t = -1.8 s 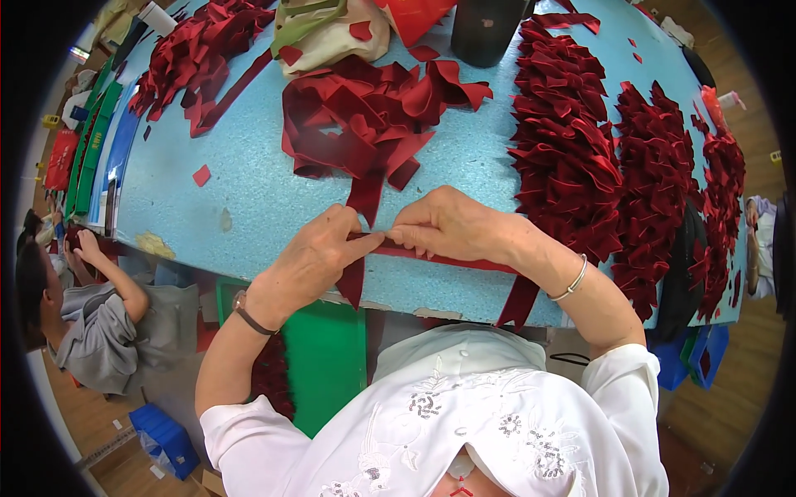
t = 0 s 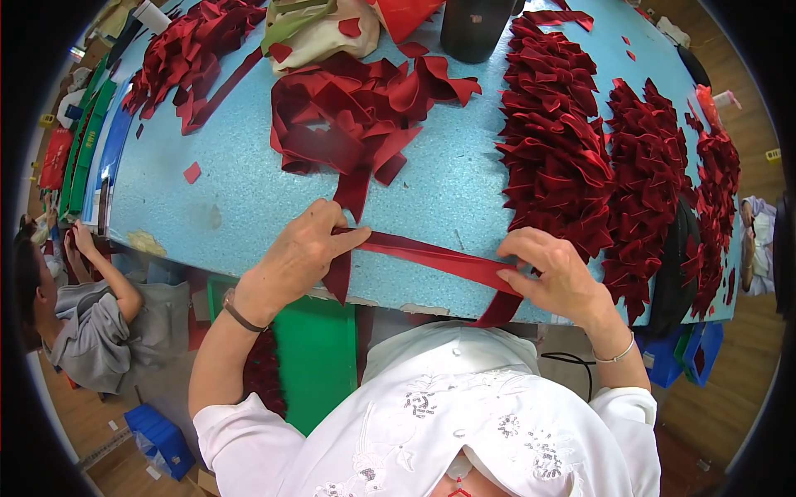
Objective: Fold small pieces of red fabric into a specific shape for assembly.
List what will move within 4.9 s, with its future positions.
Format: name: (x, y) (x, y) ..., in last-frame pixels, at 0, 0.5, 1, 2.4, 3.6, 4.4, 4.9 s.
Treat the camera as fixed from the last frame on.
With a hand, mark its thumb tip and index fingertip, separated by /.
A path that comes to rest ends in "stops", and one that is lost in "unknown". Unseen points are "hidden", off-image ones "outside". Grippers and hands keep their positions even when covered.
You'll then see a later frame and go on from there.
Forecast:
red velvet ribbon: (429, 256) (429, 265) (427, 258) (415, 255) (421, 260) (400, 253) (421, 259)
right hand: (505, 266)/(504, 256) (503, 296)/(507, 290) (516, 293)/(516, 287) (430, 235)/(437, 256) (457, 251)/(472, 268) (413, 244)/(424, 259) (475, 273)/(488, 283)

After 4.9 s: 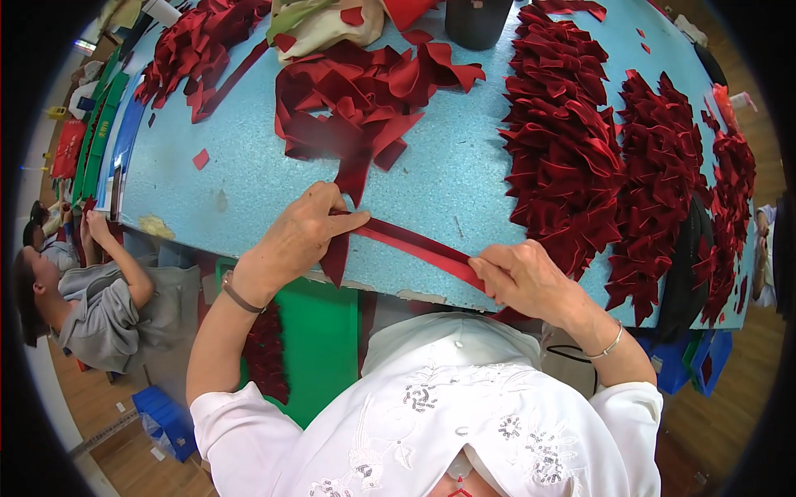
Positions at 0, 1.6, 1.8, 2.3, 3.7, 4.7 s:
red velvet ribbon: (420, 247) (391, 267) (381, 268) (379, 280) (399, 288) (408, 310)
left hand: (332, 226)/(363, 217) (354, 264)/(367, 239) (359, 262)/(367, 241) (360, 274)/(366, 260) (380, 263)/(403, 247) (382, 288)/(401, 274)
right hand: (476, 263)/(489, 274) (402, 267)/(394, 263) (410, 271)/(404, 259) (413, 267)/(413, 262) (441, 295)/(426, 282) (449, 304)/(432, 294)

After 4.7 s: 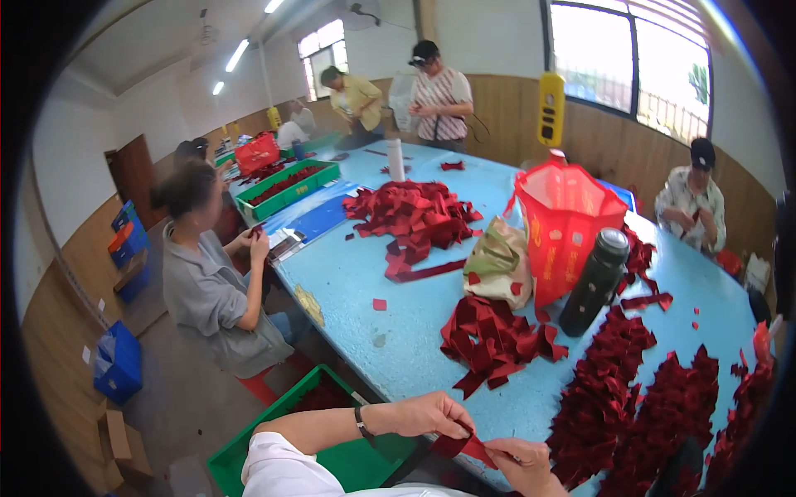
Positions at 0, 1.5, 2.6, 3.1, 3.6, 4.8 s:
red velvet ribbon: (470, 447) (466, 454) (477, 453) (479, 446) (469, 431) (454, 433)
left hand: (462, 432)/(475, 431) (454, 435)/(466, 437) (452, 434)/(466, 437) (444, 422)/(458, 425) (425, 410)/(437, 411) (417, 420)/(435, 419)
right hand: (496, 449)/(491, 440) (480, 458)/(473, 462) (493, 459)/(493, 460) (511, 457)/(509, 451) (520, 454)/(517, 443) (482, 452)/(478, 437)

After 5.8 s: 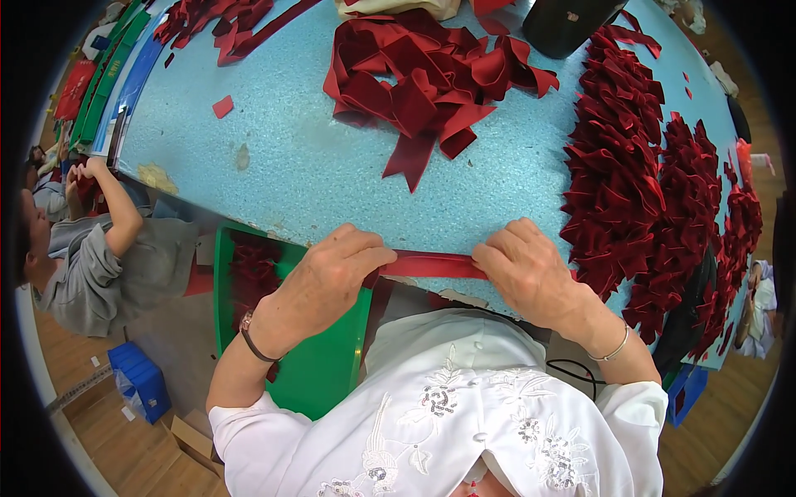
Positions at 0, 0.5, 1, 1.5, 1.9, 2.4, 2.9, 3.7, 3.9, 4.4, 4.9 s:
red velvet ribbon: (435, 265) (434, 263) (431, 264) (433, 265) (423, 264) (427, 273) (436, 278) (433, 261) (442, 268) (447, 258) (476, 251)
left hand: (360, 265)/(387, 255) (361, 269)/(388, 256) (364, 273)/(386, 258) (366, 270)/(384, 257) (362, 266)/(385, 253) (362, 281)/(395, 266) (359, 285)/(398, 271) (390, 259)/(409, 229) (401, 266)/(423, 252) (422, 249)/(434, 215) (459, 234)/(465, 200)
right hand: (490, 266)/(486, 257) (497, 277)/(486, 259) (491, 270)/(472, 255) (478, 273)/(482, 265) (453, 263)/(482, 268) (455, 261)/(455, 245) (468, 276)/(474, 271) (486, 261)/(486, 255) (498, 266)/(500, 262) (525, 276)/(531, 280) (559, 281)/(557, 275)

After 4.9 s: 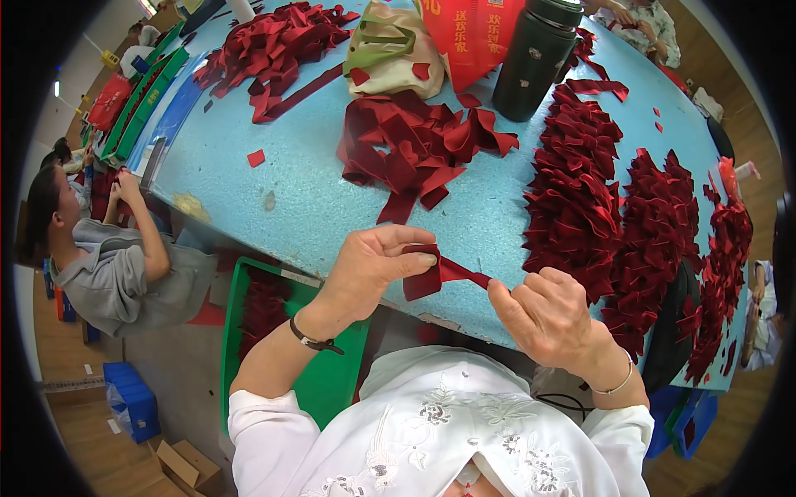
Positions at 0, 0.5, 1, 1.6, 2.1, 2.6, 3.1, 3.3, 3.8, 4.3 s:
red velvet ribbon: (439, 271) (475, 255) (486, 258) (495, 254) (498, 254) (496, 255) (492, 253) (490, 252) (493, 251) (505, 251)
left hand: (427, 259)/(433, 236) (461, 248)/(453, 220) (479, 243)/(469, 223) (481, 242)/(478, 232) (476, 246)/(483, 234) (481, 255)/(482, 242) (472, 250)/(473, 244) (468, 249)/(472, 244) (488, 254)/(486, 244) (496, 228)/(498, 228)
right hand: (509, 294)/(500, 283) (512, 303)/(511, 287) (486, 306)/(484, 294) (488, 281)/(492, 279) (497, 282)/(504, 290) (496, 283)/(499, 282) (492, 282)/(497, 282) (490, 283)/(494, 280) stops

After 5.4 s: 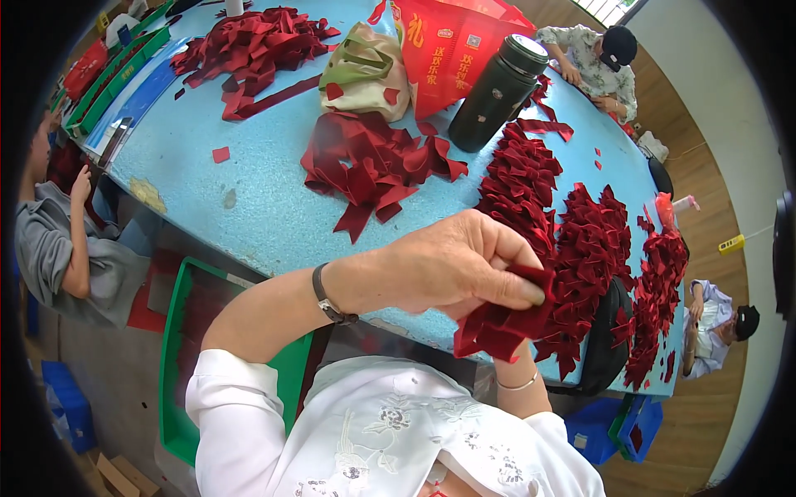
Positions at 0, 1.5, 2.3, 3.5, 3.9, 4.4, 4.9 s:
red velvet ribbon: (504, 321) (425, 363) (443, 308) (453, 288) (456, 279) (455, 276) (449, 273)
left hand: (535, 292)/(539, 289) (419, 401)/(422, 385) (425, 307)/(444, 260) (452, 285)/(449, 269) (456, 269)/(449, 253) (445, 290)/(446, 251) (439, 281)/(441, 256)
right hand: (505, 276)/(480, 255) (437, 333)/(423, 339) (458, 316)/(460, 310) (471, 296)/(476, 293) (460, 285)/(469, 282) (463, 286)/(468, 283) (463, 279)/(470, 272)

